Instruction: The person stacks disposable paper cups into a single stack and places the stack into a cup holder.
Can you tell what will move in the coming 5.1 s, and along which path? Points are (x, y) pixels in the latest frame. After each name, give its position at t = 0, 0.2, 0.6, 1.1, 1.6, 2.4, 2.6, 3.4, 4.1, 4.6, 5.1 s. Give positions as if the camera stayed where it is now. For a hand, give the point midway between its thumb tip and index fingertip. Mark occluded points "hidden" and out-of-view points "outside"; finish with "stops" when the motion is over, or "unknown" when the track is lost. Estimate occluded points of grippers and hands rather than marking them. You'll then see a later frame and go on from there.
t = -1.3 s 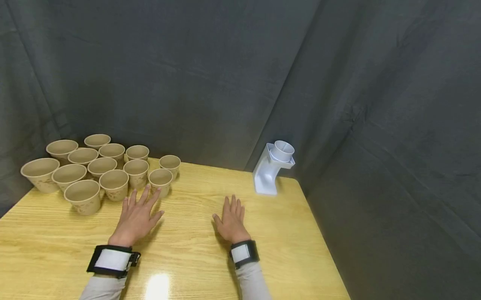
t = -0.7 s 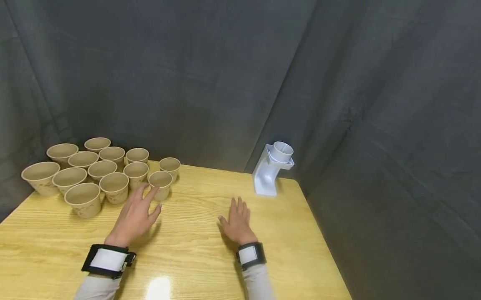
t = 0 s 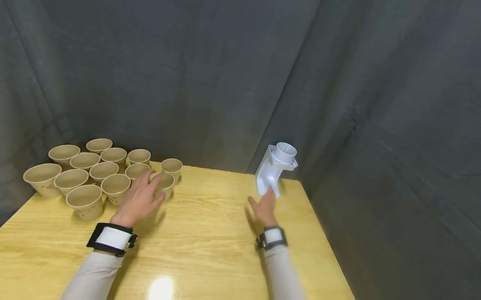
white plastic cup holder: (274, 169) (274, 169) (274, 169) (274, 169) (274, 167) (276, 167) (276, 166) (274, 171) (272, 193) (267, 204) (270, 207)
brown paper cup: (172, 169) (172, 169) (172, 169) (172, 169) (172, 169) (179, 170) (179, 170) (186, 176) (200, 202) (203, 216) (206, 219)
left hand: (164, 183) (167, 180) (174, 176) (179, 169) (182, 167) (182, 168) (182, 169) (191, 171) (206, 198) (209, 214) (212, 218)
right hand: (263, 192) (268, 187) (272, 182) (277, 176) (274, 169) (275, 165) (275, 165) (275, 169) (270, 186) (263, 197) (264, 199)

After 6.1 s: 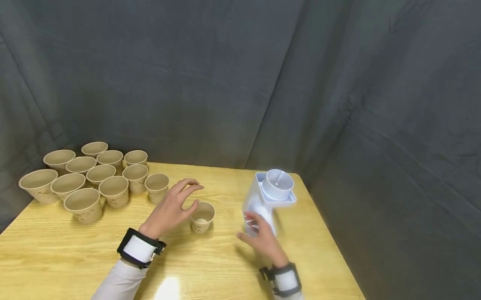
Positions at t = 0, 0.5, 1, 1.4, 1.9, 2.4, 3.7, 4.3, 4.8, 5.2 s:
brown paper cup: (201, 217) (201, 217) (203, 218) (202, 218) (200, 221) (200, 222) (201, 224) (201, 225) stops
brown paper cup: (157, 187) (157, 187) (157, 187) (157, 187) (164, 188) (164, 191) (193, 199) (197, 203) (200, 209) (204, 214)
left hand: (201, 196) (188, 189) (174, 184) (171, 183) (171, 185) (172, 189) (198, 194) (204, 198) (209, 208) (211, 217)
right hand: (244, 226) (216, 218) (202, 218) (196, 223) (195, 228) stops

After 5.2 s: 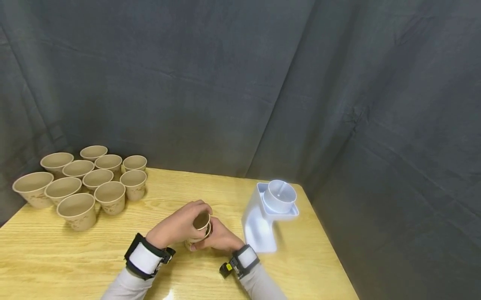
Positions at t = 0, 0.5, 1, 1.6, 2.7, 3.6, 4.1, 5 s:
brown paper cup: (110, 197) (110, 197) (110, 197) (110, 197) (110, 197) (118, 204) (120, 206) (138, 205)
left hand: (208, 227) (211, 235) (212, 231) (191, 204) (123, 191) (125, 196) (124, 199) (142, 196)

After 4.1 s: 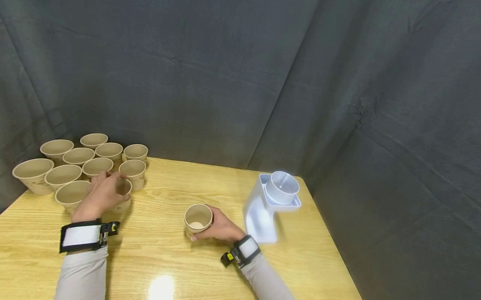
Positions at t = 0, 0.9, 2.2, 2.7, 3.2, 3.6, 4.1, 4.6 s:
brown paper cup: (122, 196) (140, 194) (187, 197) (190, 200) (195, 205) (198, 208) (200, 213) (203, 217)
left hand: (125, 189) (144, 186) (189, 188) (193, 193) (201, 199) (205, 207) (206, 216) (206, 226)

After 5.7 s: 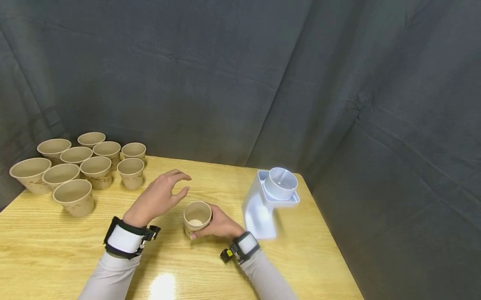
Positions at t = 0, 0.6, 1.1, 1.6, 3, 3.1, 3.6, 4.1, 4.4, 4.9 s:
brown paper cup: (131, 172) (131, 172) (131, 172) (132, 175) (141, 188) (142, 190) (151, 190) (170, 187) (175, 184) (186, 190)
left hand: (190, 185) (165, 172) (153, 166) (147, 168) (150, 186) (150, 187) (159, 187) (174, 178) (178, 174) (187, 177)

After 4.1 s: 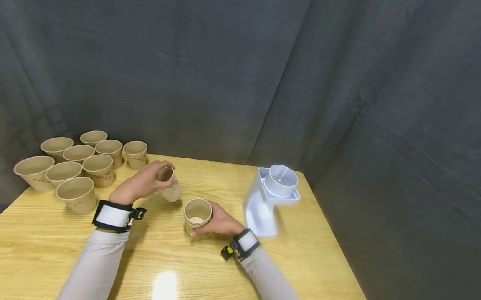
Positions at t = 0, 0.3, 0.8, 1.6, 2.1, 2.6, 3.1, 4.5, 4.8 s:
brown paper cup: (169, 183) (173, 181) (183, 186) (190, 195) (194, 199) (198, 203) (204, 213) (197, 212) (198, 212)
left hand: (175, 176) (178, 171) (188, 175) (195, 187) (202, 194) (207, 203) (209, 223) (138, 164) (113, 167)

